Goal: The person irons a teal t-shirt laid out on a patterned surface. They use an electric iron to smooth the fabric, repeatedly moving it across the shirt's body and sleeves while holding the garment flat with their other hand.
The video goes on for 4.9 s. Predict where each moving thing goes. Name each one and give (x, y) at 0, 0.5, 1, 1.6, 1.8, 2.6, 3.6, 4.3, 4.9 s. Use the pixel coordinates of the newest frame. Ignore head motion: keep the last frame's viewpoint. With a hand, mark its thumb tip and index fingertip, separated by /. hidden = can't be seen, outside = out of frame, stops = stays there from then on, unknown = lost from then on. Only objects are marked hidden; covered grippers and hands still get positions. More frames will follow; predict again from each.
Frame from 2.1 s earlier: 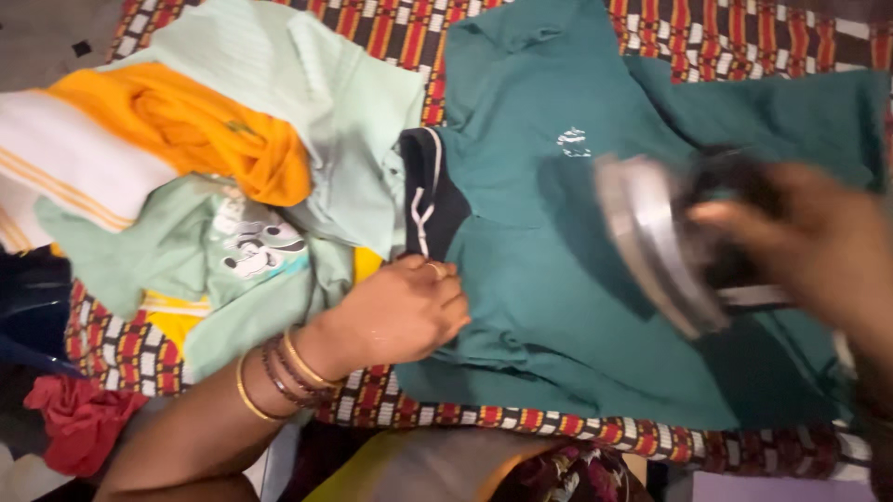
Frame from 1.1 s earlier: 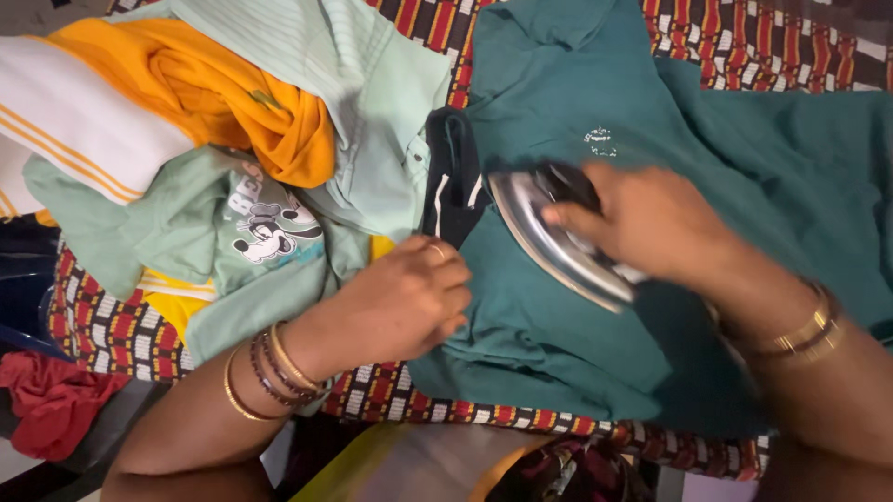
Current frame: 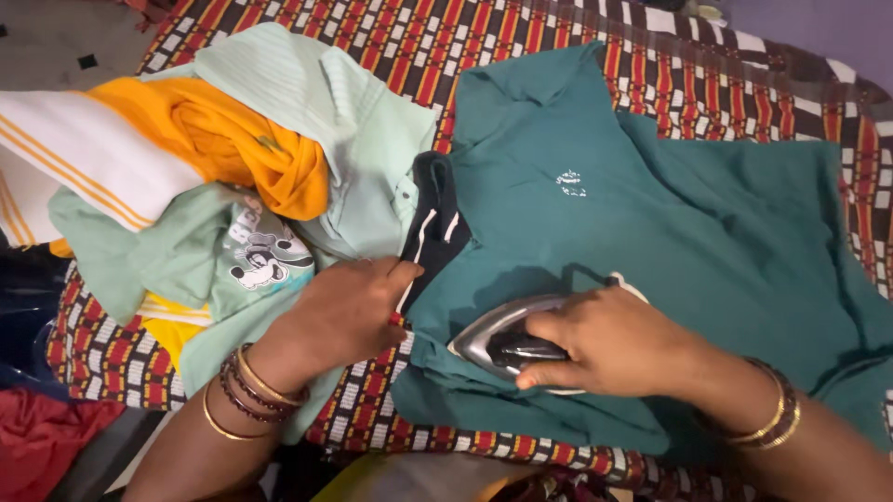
silver electric iron with black handle: (530, 342) (519, 319) (483, 275) (559, 328) (573, 285) (516, 218) (530, 174) (610, 284) (520, 198)
left hand: (398, 328)/(417, 271) (423, 291)/(427, 241) (436, 335)/(404, 216) (451, 318)/(439, 228) (458, 318)/(457, 242) (456, 320)/(444, 289) (481, 292)/(463, 231) (471, 275)/(453, 247) (469, 272)/(446, 259)
right hand: (522, 386)/(545, 340) (498, 325)/(525, 285) (451, 267)/(494, 244) (543, 318)/(573, 288) (557, 267)/(602, 261) (490, 192)/(530, 182) (508, 123)/(552, 116) (593, 263)/(639, 253) (484, 166)/(533, 155)

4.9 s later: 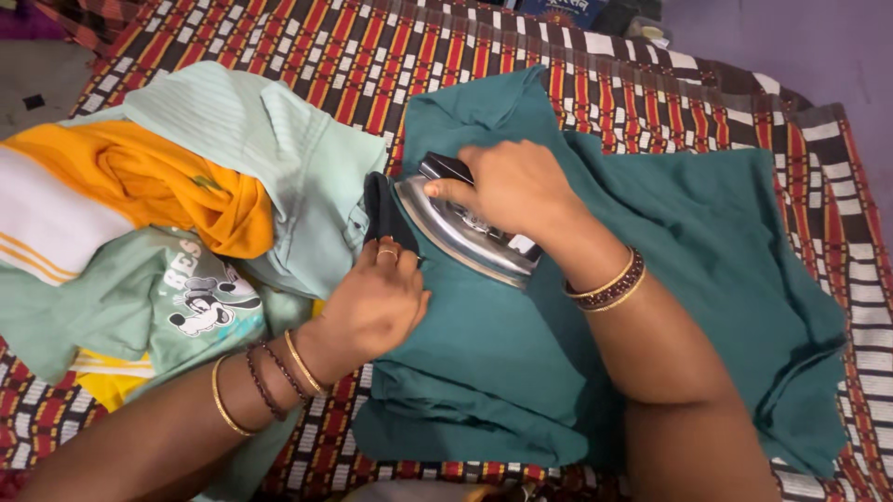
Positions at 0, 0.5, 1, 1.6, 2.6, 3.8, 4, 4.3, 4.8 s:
silver electric iron with black handle: (467, 223) (550, 272) (606, 312) (568, 200) (698, 314) (755, 398) (747, 353) (732, 254) (748, 347)
left hand: (425, 299)/(402, 289) (418, 293)/(414, 269) (426, 303)/(456, 260) (426, 296)/(459, 258) (474, 294)/(497, 274) (495, 283)/(512, 271) (498, 281)/(513, 270) (499, 283)/(514, 271) (490, 284)/(499, 279)
right hand: (428, 196)/(478, 181) (527, 237)/(576, 237) (589, 286)/(636, 286) (542, 157)/(589, 156) (689, 273)/(741, 285) (748, 366)/(802, 377) (739, 320)/(796, 332) (727, 199)/(773, 214) (748, 301)/(792, 318)

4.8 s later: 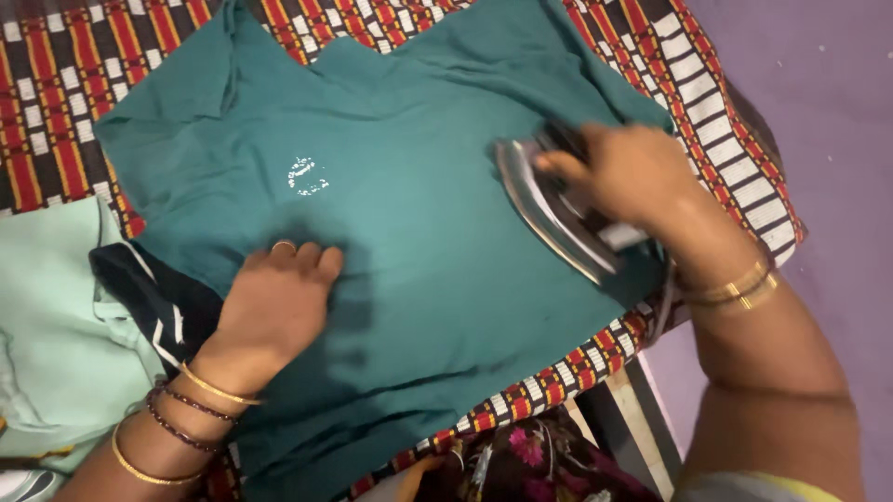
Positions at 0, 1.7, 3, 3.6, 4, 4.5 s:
silver electric iron with black handle: (565, 204) (629, 126) (611, 78) (622, 177) (583, 126) (538, 68)
left hand: (314, 285)/(321, 274) (408, 352)/(423, 340) (420, 333)/(430, 282) (424, 342)/(436, 277) stops
right hand: (541, 165)/(587, 156) (610, 74)/(655, 72) (597, 15)/(632, 31) (603, 124)/(654, 136) unknown

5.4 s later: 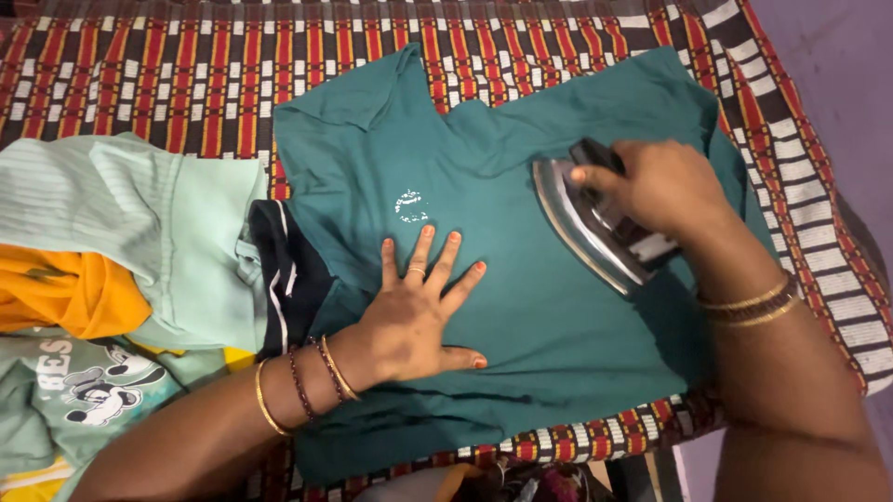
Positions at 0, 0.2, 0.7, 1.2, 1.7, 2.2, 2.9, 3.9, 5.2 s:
silver electric iron with black handle: (600, 218) (591, 196) (613, 298) (552, 223) (552, 237) (575, 303) (496, 205) (549, 315) (538, 275)
left hand: (480, 365)/(478, 264) (479, 366)/(477, 266) (457, 375)/(461, 289) (459, 374)/(460, 288) (461, 378)/(460, 291) (458, 377)/(458, 291) (458, 377)/(457, 289) (459, 375)/(458, 287) (450, 377)/(435, 282)
right hand: (575, 178)/(620, 183) (561, 154)/(606, 158) (594, 293)/(616, 271) (523, 199)/(565, 191) (521, 212)/(553, 212) (553, 300)/(580, 271) (457, 181)/(505, 168) (524, 301)/(561, 279) (521, 266)/(551, 247)

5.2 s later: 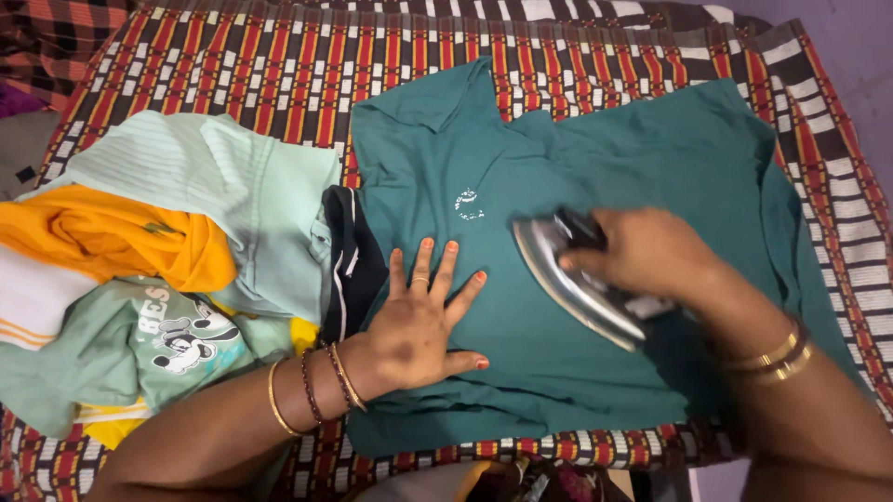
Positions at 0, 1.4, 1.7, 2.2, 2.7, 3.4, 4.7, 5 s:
silver electric iron with black handle: (580, 276) (514, 227) (526, 296) (472, 212) (476, 242) (491, 271) (398, 174) (389, 160)
teal t-shirt with dark collar: (555, 265) (555, 265) (543, 265) (538, 270) (534, 273) (542, 266) (520, 267) (513, 267)
left hand: (485, 364)/(479, 274) (411, 315)/(390, 267) (382, 236)/(363, 194) (326, 210)/(323, 190) (333, 210)/(317, 200) (338, 107)/(322, 87) (314, 284)/(309, 272) (313, 283)/(311, 271)
right hand: (565, 265)/(596, 251) (489, 219)/(514, 199) (511, 301)/(532, 269) (441, 192)/(479, 178) (450, 237)/(477, 214) (465, 263)/(501, 236) (361, 152)/(409, 127) (348, 127)/(394, 110)

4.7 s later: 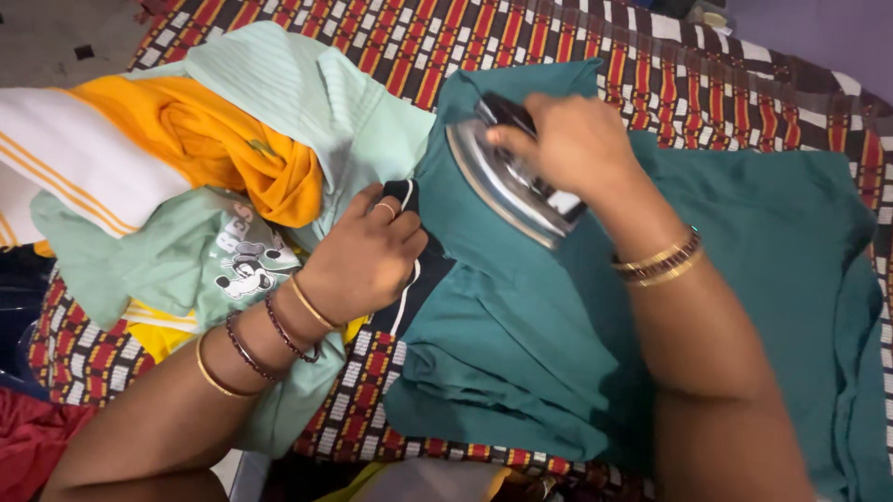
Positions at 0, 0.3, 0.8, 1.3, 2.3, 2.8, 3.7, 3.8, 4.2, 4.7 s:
silver electric iron with black handle: (513, 173) (507, 156) (540, 265) (528, 245) (506, 224) (481, 205) (530, 222) (526, 219) (489, 153) (515, 180)
left hand: (408, 260)/(407, 248) (409, 259)/(410, 247) (430, 123)/(422, 119) (414, 103)/(411, 103) (419, 253)/(404, 228) (405, 253)/(397, 249) (417, 257)/(441, 205) (418, 259)/(451, 201) (416, 265)/(438, 206) (417, 265)/(437, 208)
right hand: (489, 142)/(538, 128) (480, 111)/(527, 106) (519, 252)/(556, 229) (505, 229)/(552, 208) (483, 214)/(519, 193) (452, 182)/(496, 162) (503, 183)/(551, 178) (500, 179)/(549, 173) (458, 111)/(506, 106) (487, 137)/(532, 133)

